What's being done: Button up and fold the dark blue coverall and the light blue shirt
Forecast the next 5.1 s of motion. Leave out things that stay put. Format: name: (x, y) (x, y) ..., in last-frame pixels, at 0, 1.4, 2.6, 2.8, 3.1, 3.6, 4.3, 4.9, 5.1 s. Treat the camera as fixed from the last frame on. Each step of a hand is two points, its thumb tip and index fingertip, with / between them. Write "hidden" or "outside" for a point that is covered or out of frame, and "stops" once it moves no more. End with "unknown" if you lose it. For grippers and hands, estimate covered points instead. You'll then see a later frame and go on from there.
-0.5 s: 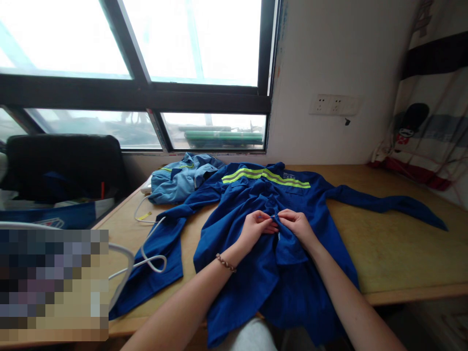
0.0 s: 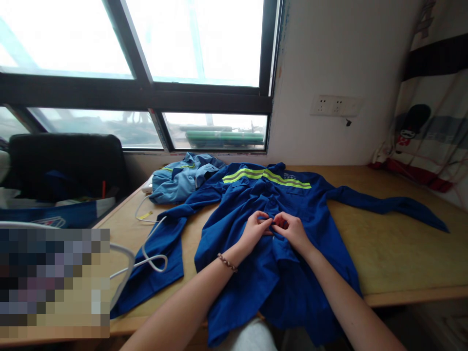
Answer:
dark blue coverall with reflective stripes: (273, 234) (273, 234) (279, 234) (279, 232) (277, 224) stops
left hand: (275, 219)/(269, 218) (274, 227)/(266, 218) (276, 221)/(273, 211) (280, 242)/(275, 213) (281, 252)/(290, 223) (277, 246)/(270, 247) (283, 228)/(277, 232) (278, 226)/(276, 223) (278, 226)/(277, 223)
right hand: (273, 225)/(274, 224) (273, 222)/(274, 221) (293, 247)/(291, 238) unknown

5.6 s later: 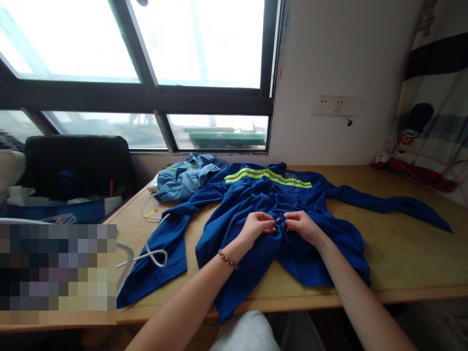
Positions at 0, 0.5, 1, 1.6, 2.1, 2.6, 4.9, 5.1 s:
dark blue coverall with reflective stripes: (276, 222) (276, 222) (276, 221) (276, 222) (276, 222) (276, 222) hidden (300, 261)
right hand: (283, 222)/(278, 219) (284, 220)/(279, 219) (283, 220)/(280, 220) (279, 224)/(279, 224) (277, 224)/(279, 227) (273, 227)/(279, 227) unknown

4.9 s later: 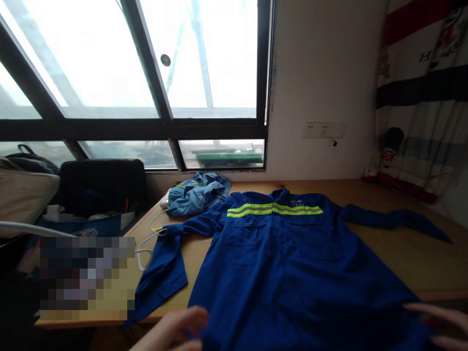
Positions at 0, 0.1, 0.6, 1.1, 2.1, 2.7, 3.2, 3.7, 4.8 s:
dark blue coverall with reflective stripes: hidden (285, 264) (280, 247) stops

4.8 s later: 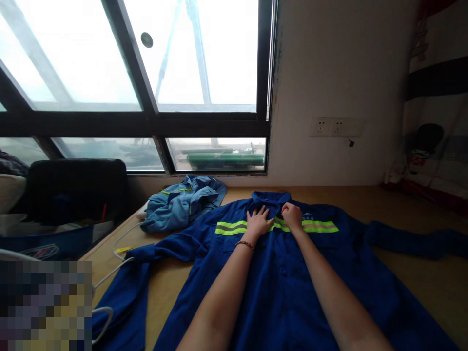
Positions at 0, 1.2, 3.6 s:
dark blue coverall with reflective stripes: (282, 279) (281, 276) (288, 289)
left hand: (273, 220)/(271, 210) (268, 210)/(263, 203) (289, 233)/(281, 221)
right hand: (285, 211)/(280, 211) (282, 215)/(279, 208) (427, 172)/(443, 171)

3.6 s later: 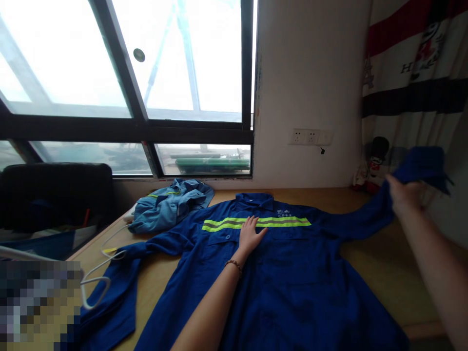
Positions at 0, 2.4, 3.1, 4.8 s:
dark blue coverall with reflective stripes: (263, 275) (259, 284) (270, 277) (267, 280)
left hand: (265, 228)/(260, 218) (173, 227)/(169, 231) (234, 236)/(243, 230) (215, 238)/(217, 233)
right hand: (362, 176)/(374, 176) (290, 224)/(295, 215) (294, 216)/(289, 217) (303, 229)/(307, 230)

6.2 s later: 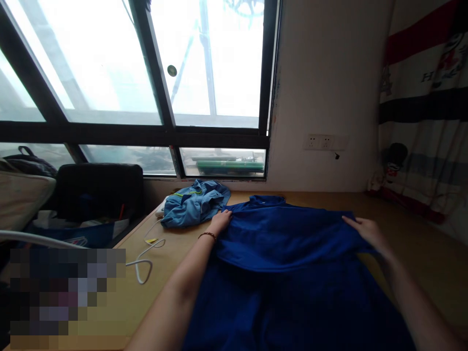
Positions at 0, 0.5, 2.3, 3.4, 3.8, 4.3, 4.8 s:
dark blue coverall with reflective stripes: (291, 273) (282, 263) (284, 247) (292, 298) (288, 301) (281, 261) (285, 270)
left hand: (231, 216)/(233, 213) (215, 204)/(215, 203) (231, 169)/(227, 168) (188, 329)/(219, 312) (187, 339)/(205, 318) (211, 276)/(226, 265) (202, 288)/(215, 272)

